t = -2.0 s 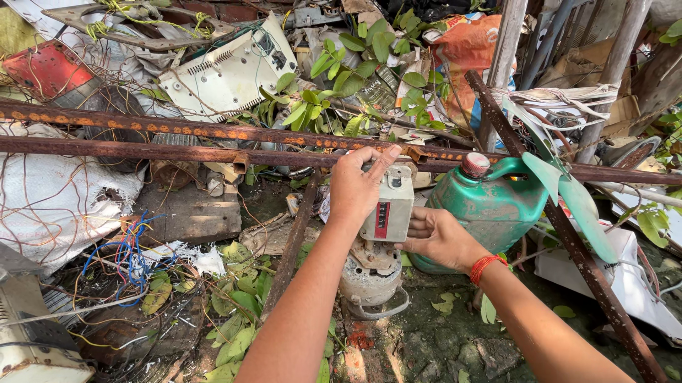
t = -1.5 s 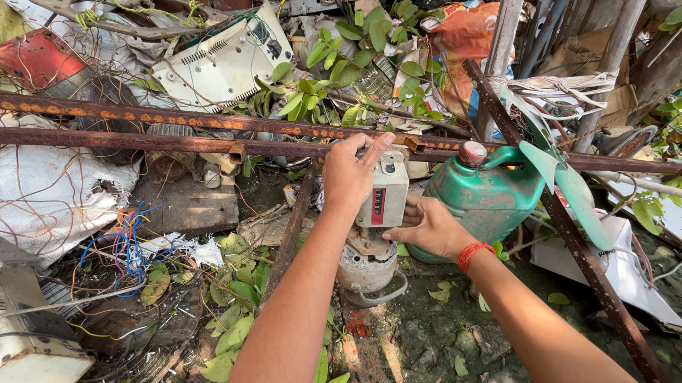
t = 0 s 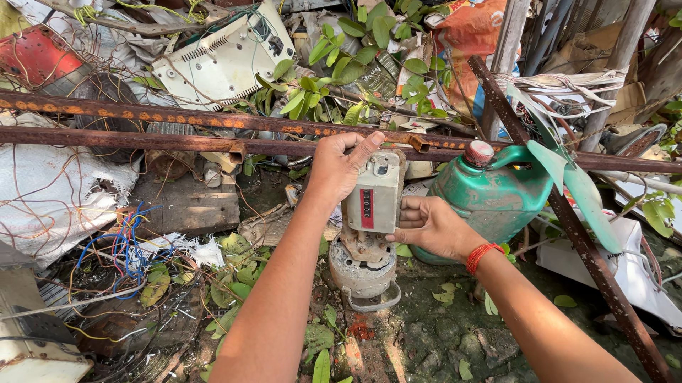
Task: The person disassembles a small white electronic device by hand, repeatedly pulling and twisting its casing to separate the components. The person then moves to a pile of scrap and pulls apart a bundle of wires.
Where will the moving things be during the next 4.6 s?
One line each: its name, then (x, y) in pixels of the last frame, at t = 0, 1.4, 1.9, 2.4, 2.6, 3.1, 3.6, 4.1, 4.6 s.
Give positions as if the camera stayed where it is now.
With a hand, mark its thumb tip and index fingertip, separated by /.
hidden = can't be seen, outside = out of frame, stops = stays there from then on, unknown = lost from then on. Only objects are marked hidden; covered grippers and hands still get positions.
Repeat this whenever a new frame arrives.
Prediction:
left hand: (381, 137)/(372, 160) (376, 153)/(361, 160) (386, 152)/(374, 154) (390, 148)/(383, 154) (395, 149)/(387, 154) (397, 151)/(390, 156) (394, 148)/(387, 158) (403, 145)/(399, 156) (388, 147)/(390, 161)
right hand: (391, 238)/(383, 218) (385, 249)/(386, 202) (388, 251)/(391, 205) (389, 251)/(397, 209) (392, 250)/(397, 214) (394, 251)/(397, 212) (392, 248)/(396, 216) (395, 249)/(395, 222) (399, 249)/(389, 221)

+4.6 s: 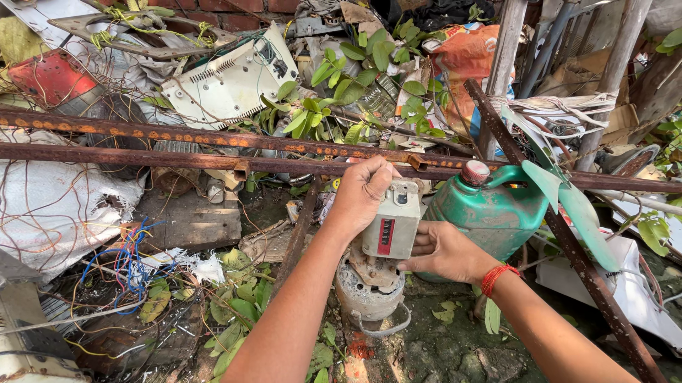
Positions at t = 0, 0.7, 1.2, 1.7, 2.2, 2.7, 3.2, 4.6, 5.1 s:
white mechanical counter with round metal motor base: (380, 254) (378, 257) (380, 250) (379, 248) (381, 245) (383, 248) (381, 248) (381, 243) (385, 240)
left hand: (393, 171)/(393, 182) (387, 169)/(391, 183) (396, 165)/(393, 180) (393, 159)/(389, 178) (383, 158)/(384, 176) (380, 163)/(381, 179) (375, 164)/(378, 181) (379, 156)/(387, 167) (391, 157)/(393, 162)
right hand: (402, 268)/(392, 241) (402, 267)/(391, 246) (390, 264)/(398, 238) (388, 261)/(393, 234) (390, 261)/(391, 228) (395, 264)/(388, 232) (394, 266)/(387, 235) (402, 256)/(392, 233) (396, 254)/(398, 226)

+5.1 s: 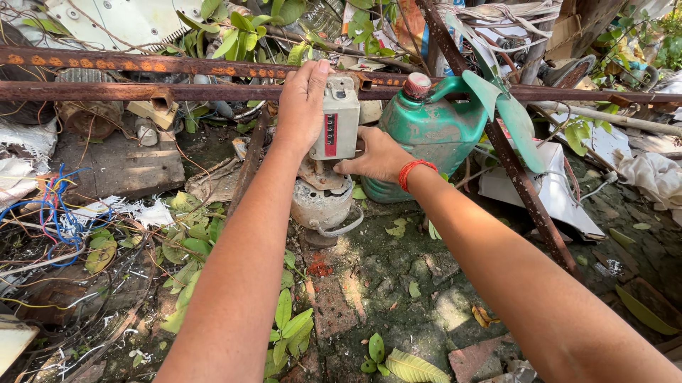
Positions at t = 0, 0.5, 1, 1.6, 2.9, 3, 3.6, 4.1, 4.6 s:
white mechanical counter with round metal motor base: (327, 157) (326, 158) (326, 159) (319, 158) (322, 161) (321, 162) (309, 174) (313, 119) (338, 176)
left hand: (323, 65)/(329, 74) (326, 66)/(326, 74) (326, 66)/(327, 73) (316, 65)/(320, 74) (325, 74)/(319, 77) (323, 75)/(308, 82) (287, 79)/(285, 104) outside/(279, 23) (362, 99)/(340, 103)
right hand: (339, 170)/(341, 145) (336, 172)/(334, 149) (341, 174)/(335, 148) (335, 171)/(331, 147) (334, 169)/(337, 141) (333, 172)/(337, 143) (321, 185)/(321, 152) (331, 128)/(324, 98) (351, 189)/(351, 157)

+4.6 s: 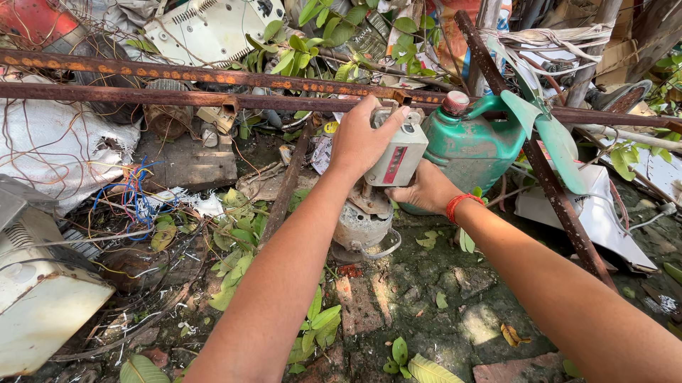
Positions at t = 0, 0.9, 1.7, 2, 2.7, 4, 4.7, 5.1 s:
white mechanical counter with round metal motor base: (378, 182) (355, 178) (347, 180) (344, 180) (346, 176) (352, 176) (356, 177) (361, 175)
left hand: (406, 113)/(385, 116) (365, 89)/(349, 113) (355, 91)/(337, 118) (355, 92)/(338, 118) (353, 90)/(334, 116) (363, 91)/(346, 115) (371, 92)/(355, 113) (376, 87)/(362, 110)
right hand: (389, 194)/(390, 165) (358, 193)/(368, 173) (357, 191)/(360, 175) (361, 192)/(358, 180) (357, 190)/(362, 172) (357, 190)/(375, 173) (365, 190)/(375, 172) (365, 189)/(377, 167)

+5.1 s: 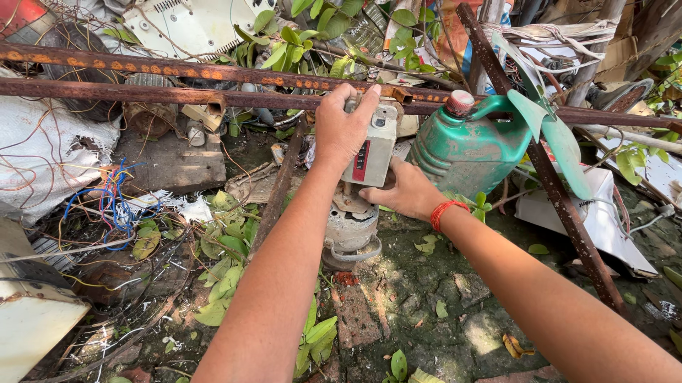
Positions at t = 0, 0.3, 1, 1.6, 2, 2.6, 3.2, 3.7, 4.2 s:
left hand: (377, 88)/(361, 112) (376, 95)/(360, 118) (385, 99)/(361, 117) (373, 103)/(353, 102) (369, 97)/(353, 103) (368, 101)/(350, 104) (365, 104)/(347, 103) (363, 102)/(347, 105) (359, 86)/(343, 114)
right hand: (363, 197)/(376, 172) (364, 202)/(376, 173) (374, 198)/(379, 167) (388, 222)/(400, 210) (384, 229)/(383, 235) (359, 208)/(371, 176) (356, 216)/(393, 201) (366, 205)/(367, 170) (358, 191)/(364, 160)

